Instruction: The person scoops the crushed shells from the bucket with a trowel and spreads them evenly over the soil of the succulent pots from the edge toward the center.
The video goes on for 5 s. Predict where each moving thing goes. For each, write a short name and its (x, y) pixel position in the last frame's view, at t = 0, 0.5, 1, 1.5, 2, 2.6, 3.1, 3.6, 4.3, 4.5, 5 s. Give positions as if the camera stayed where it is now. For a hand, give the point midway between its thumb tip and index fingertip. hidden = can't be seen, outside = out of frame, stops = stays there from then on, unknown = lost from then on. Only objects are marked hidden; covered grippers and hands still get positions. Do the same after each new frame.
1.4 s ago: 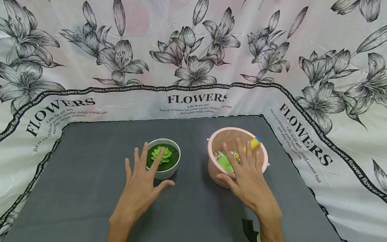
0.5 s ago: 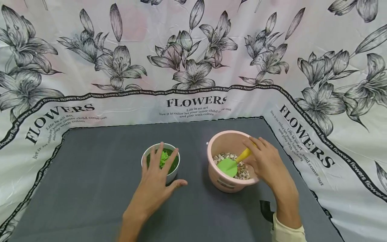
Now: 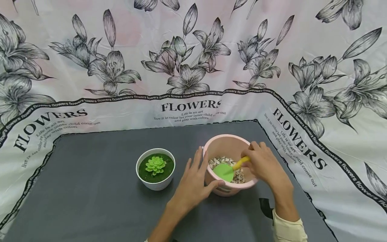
green trowel with yellow and blue handle: (235, 167) (234, 163) (238, 155) (231, 160) (237, 161) (251, 159) (249, 156) (217, 155) (174, 159) (168, 161) (160, 160)
left hand: (217, 165) (219, 166) (219, 166) (219, 166) (219, 166) (218, 167) (210, 168) (164, 163) (150, 169) (149, 169) (151, 174)
right hand: (243, 162) (240, 154) (246, 147) (238, 152) (252, 150) (271, 150) (270, 147) (237, 145) (188, 148) (179, 150) (169, 149)

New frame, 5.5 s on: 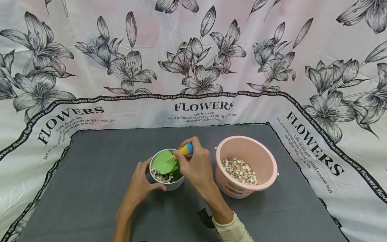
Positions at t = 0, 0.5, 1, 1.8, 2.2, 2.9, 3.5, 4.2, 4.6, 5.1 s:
green trowel with yellow and blue handle: (174, 157) (176, 156) (241, 140) (259, 156) (251, 161) (247, 162) (258, 159) (268, 156) (255, 153) (217, 152)
left hand: (163, 171) (164, 172) (168, 170) (232, 169) (232, 169) (233, 170) (231, 170) (230, 166) (214, 160) (173, 161)
right hand: (181, 149) (184, 150) (258, 137) (264, 149) (257, 152) (262, 148) (278, 146) (294, 145) (282, 142) (240, 140)

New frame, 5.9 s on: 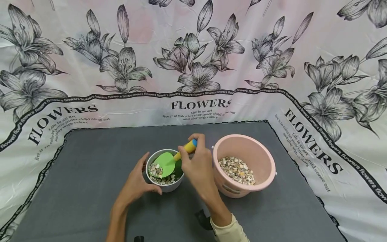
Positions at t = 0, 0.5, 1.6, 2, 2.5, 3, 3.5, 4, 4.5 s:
green trowel with yellow and blue handle: (175, 158) (170, 157) (191, 149) (248, 140) (256, 154) (246, 159) (243, 159) (255, 157) (264, 156)
left hand: (160, 170) (162, 174) (163, 173) (162, 172) (205, 162) (229, 170) (228, 170) stops
right hand: (188, 143) (178, 144) (209, 139) (269, 132) (266, 145) (256, 149) (261, 147) (277, 147) (289, 146)

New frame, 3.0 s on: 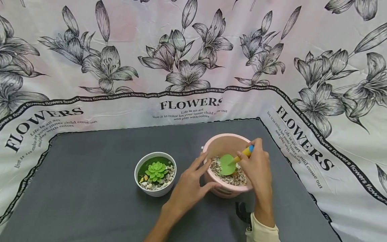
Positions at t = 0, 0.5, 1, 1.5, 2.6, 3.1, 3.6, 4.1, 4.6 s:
green trowel with yellow and blue handle: (236, 159) (234, 159) (245, 157) (254, 155) (195, 152) (174, 157) (161, 162) (155, 160) (154, 159)
left hand: (218, 171) (217, 171) (216, 171) (215, 170) (157, 167) (148, 173) (153, 176) (150, 177) (149, 178)
right hand: (247, 148) (251, 146) (267, 146) (279, 144) (218, 138) (195, 141) (174, 148) (163, 152) (170, 152)

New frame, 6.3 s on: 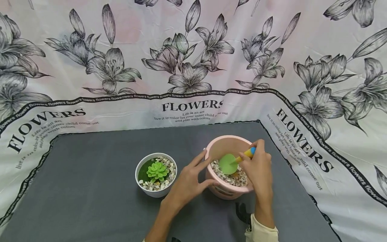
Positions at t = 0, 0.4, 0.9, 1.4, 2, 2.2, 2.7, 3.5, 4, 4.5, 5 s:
green trowel with yellow and blue handle: (238, 160) (235, 162) (245, 159) (254, 158) (226, 156) (208, 157) (179, 162) (162, 165) (158, 164) (178, 154) (258, 151)
left hand: (218, 168) (218, 169) (217, 169) (216, 168) (185, 163) (169, 165) (152, 175) (151, 178) (151, 178) (149, 177) (170, 161)
right hand: (247, 150) (252, 149) (269, 148) (282, 149) (253, 145) (235, 145) (201, 149) (172, 156) (168, 159) (200, 148) (280, 147)

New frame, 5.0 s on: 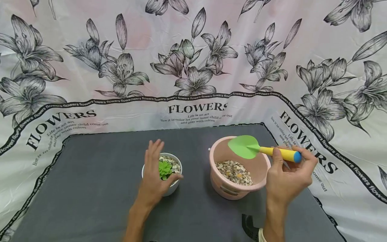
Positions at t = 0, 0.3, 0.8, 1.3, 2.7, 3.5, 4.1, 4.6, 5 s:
green trowel with yellow and blue handle: (261, 149) (255, 155) (241, 160) (240, 164) (239, 151) (185, 159) (170, 154) (211, 141) (257, 153)
left hand: (177, 158) (212, 161) (222, 169) (222, 169) (195, 161) (159, 170) stops
right hand: (282, 146) (265, 150) (249, 155) (258, 152) (264, 141) (206, 143) (179, 144) (232, 136) (278, 137)

